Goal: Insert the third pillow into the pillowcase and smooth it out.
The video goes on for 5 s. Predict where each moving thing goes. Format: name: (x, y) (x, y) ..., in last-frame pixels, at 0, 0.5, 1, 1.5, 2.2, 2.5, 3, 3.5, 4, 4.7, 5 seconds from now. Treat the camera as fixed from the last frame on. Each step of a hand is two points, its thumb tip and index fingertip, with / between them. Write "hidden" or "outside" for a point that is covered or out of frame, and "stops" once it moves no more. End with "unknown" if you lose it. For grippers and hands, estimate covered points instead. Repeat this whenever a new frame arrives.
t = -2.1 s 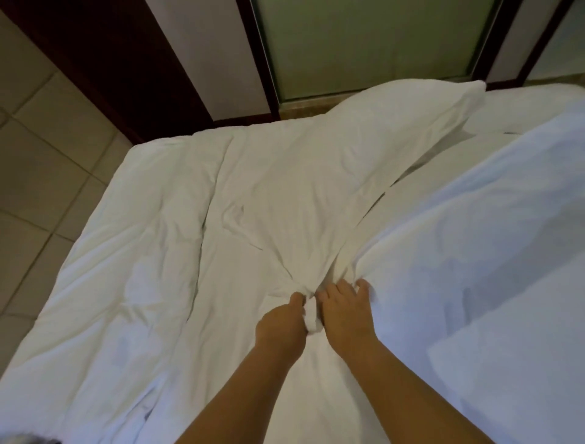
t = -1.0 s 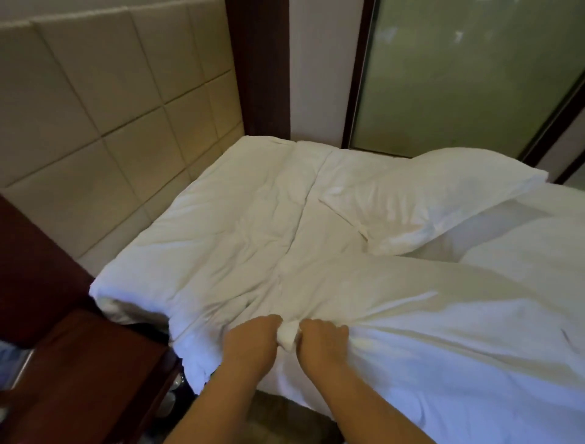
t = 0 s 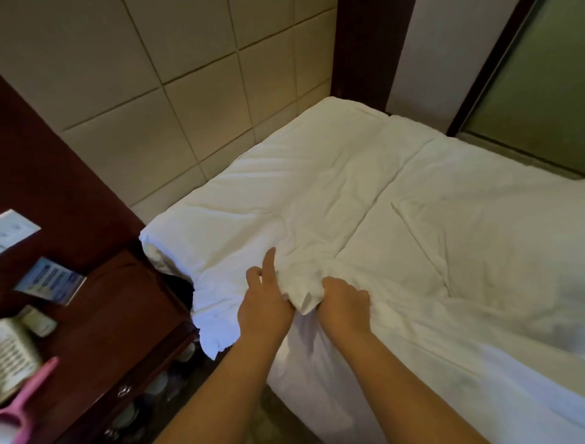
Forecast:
white pillow in pillowcase: (430, 375) (385, 295) (370, 266) (395, 267) (421, 301) (437, 302) (501, 295) (370, 307) (312, 252) (207, 134) (186, 66)
left hand: (292, 287)/(272, 248) (313, 272)/(286, 238) (317, 264)/(314, 262) (330, 265)/(328, 263) (334, 270)/(333, 270) (343, 238)/(341, 254) outside/(418, 120) (387, 204)/(337, 158) (285, 181)/(269, 182) (198, 77)/(195, 98) outside/(181, 16)
right hand: (328, 290)/(322, 295) (344, 224)/(372, 210) (308, 241)/(302, 198) (326, 234)/(324, 210) (335, 236)/(332, 234) (359, 192)/(360, 186) outside (371, 185)/(375, 125) (317, 168)/(329, 157) (235, 78)/(241, 78) (224, 3)/outside

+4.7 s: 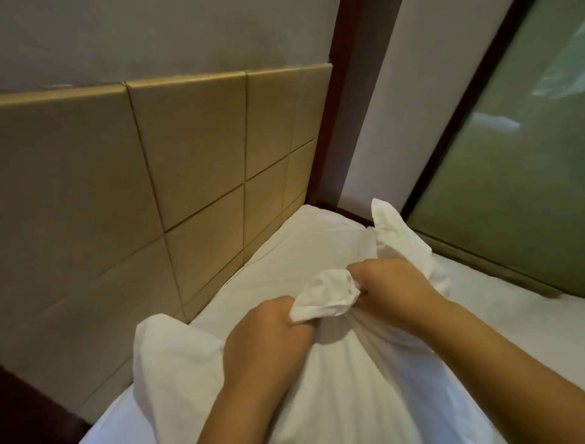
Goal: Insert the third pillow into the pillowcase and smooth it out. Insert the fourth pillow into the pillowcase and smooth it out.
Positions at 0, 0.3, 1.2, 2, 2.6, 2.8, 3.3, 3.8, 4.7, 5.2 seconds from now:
white pillow in pillowcase: (334, 394) (341, 342) (319, 216) (322, 243) (304, 216) (291, 214) (298, 215) (305, 212) (316, 219) (316, 219)
left hand: (310, 303)/(299, 328) (326, 212)/(320, 250) (382, 88)/(373, 104) (357, 146)/(359, 142) (309, 107)/(304, 115) (284, 114)/(282, 111) (267, 133)/(270, 133) (274, 117)/(267, 124) (341, 334)/(333, 331) outside/(490, 443)
right hand: (339, 286)/(353, 292) (352, 220)/(373, 226) (384, 91)/(399, 93) (362, 133)/(362, 129) (341, 113)/(341, 104) (322, 117)/(319, 105) (297, 133)/(291, 129) (309, 155)/(302, 152) (362, 332)/(358, 322) outside/(521, 434)

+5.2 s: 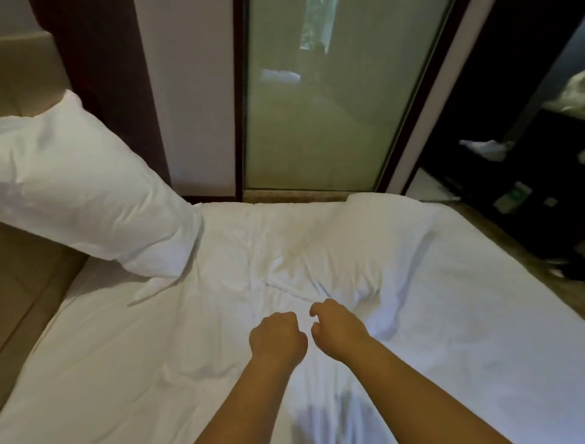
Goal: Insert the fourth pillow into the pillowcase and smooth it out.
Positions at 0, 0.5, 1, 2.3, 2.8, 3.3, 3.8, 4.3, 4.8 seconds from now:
white pillow with loose pillowcase flap: (361, 261) (361, 261) (361, 261) (384, 330) outside outside outside (331, 428) (355, 342)
left hand: (294, 328)/(292, 330) (352, 334)/(348, 332) (402, 309)/(375, 287) outside/(356, 429) outside outside outside outside (290, 335)/(290, 349)
right hand: (317, 318)/(310, 309) (398, 323)/(389, 312) (396, 309)/(389, 273) (369, 426)/(369, 431) outside outside outside outside (300, 309)/(324, 298)

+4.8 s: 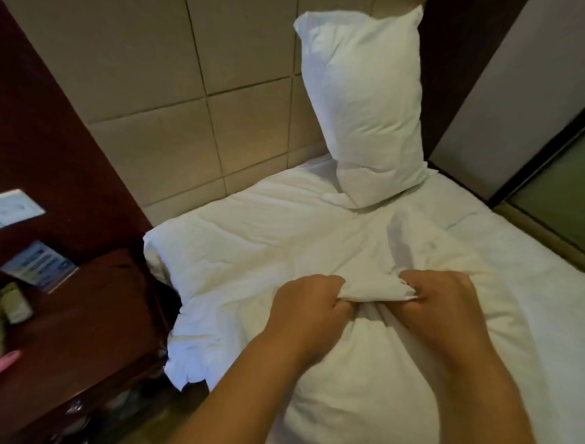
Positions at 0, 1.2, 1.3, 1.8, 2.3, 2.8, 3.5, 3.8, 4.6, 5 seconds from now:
white pillow with loose pillowcase flap: (384, 362) (165, 135) (162, 133) (141, 112) (179, 108) (228, 113) (213, 72) (204, 59) (190, 80) (191, 85)
left hand: (350, 292)/(339, 303) (203, 139)/(188, 129) (199, 130)/(190, 123) (172, 81)/(159, 83) (185, 59)/(175, 64) (212, 72)/(205, 76) (195, 59)/(182, 53) (165, 10)/(151, 11) (95, 33)/(88, 23) (119, 22)/(112, 4)
right hand: (383, 288)/(419, 310) (231, 153)/(253, 142) (237, 150)/(244, 141) (230, 90)/(232, 87) (243, 67)/(248, 66) (263, 67)/(265, 70) (248, 50)/(268, 38) outside (140, 35)/(131, 13) (177, 15)/outside

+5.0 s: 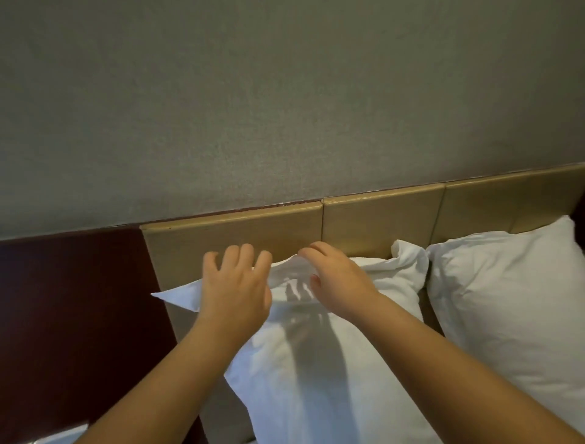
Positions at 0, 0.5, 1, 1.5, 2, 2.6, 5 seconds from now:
white pillow with loose pillowcase flap: (324, 371) (333, 346) (343, 336) (343, 398) (336, 414) (331, 439) (317, 339)
left hand: (255, 289)/(254, 273) (338, 309)/(350, 295) (350, 258)/(353, 251) outside outside outside (304, 338)/(300, 312)
right hand: (317, 275)/(299, 254) (402, 273)/(393, 262) (399, 238)/(405, 224) (438, 427)/(444, 411) outside outside (340, 285)/(357, 278)

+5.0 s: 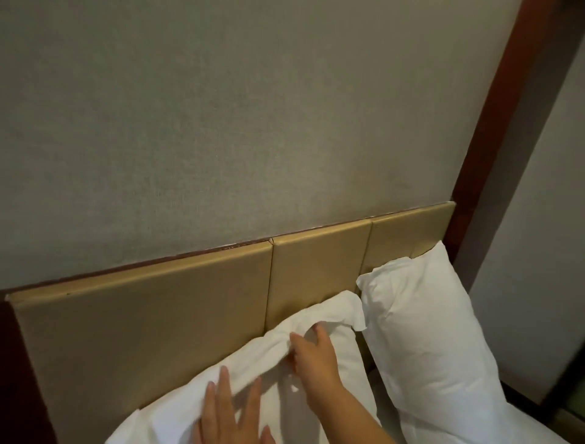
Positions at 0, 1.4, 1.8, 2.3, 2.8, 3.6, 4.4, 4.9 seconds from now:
white pillow with loose pillowcase flap: (274, 403) (258, 433) (263, 429) (277, 434) (283, 427) outside outside outside
left hand: (263, 407)/(255, 374) outside/(182, 390) (150, 388)/(159, 357) (322, 374)/(317, 330) (318, 313)/(316, 307) outside outside outside
right hand: (293, 331)/(307, 319) (277, 320)/(271, 293) (285, 316)/(278, 301) (331, 314)/(325, 299) (338, 291)/(339, 281) outside outside outside

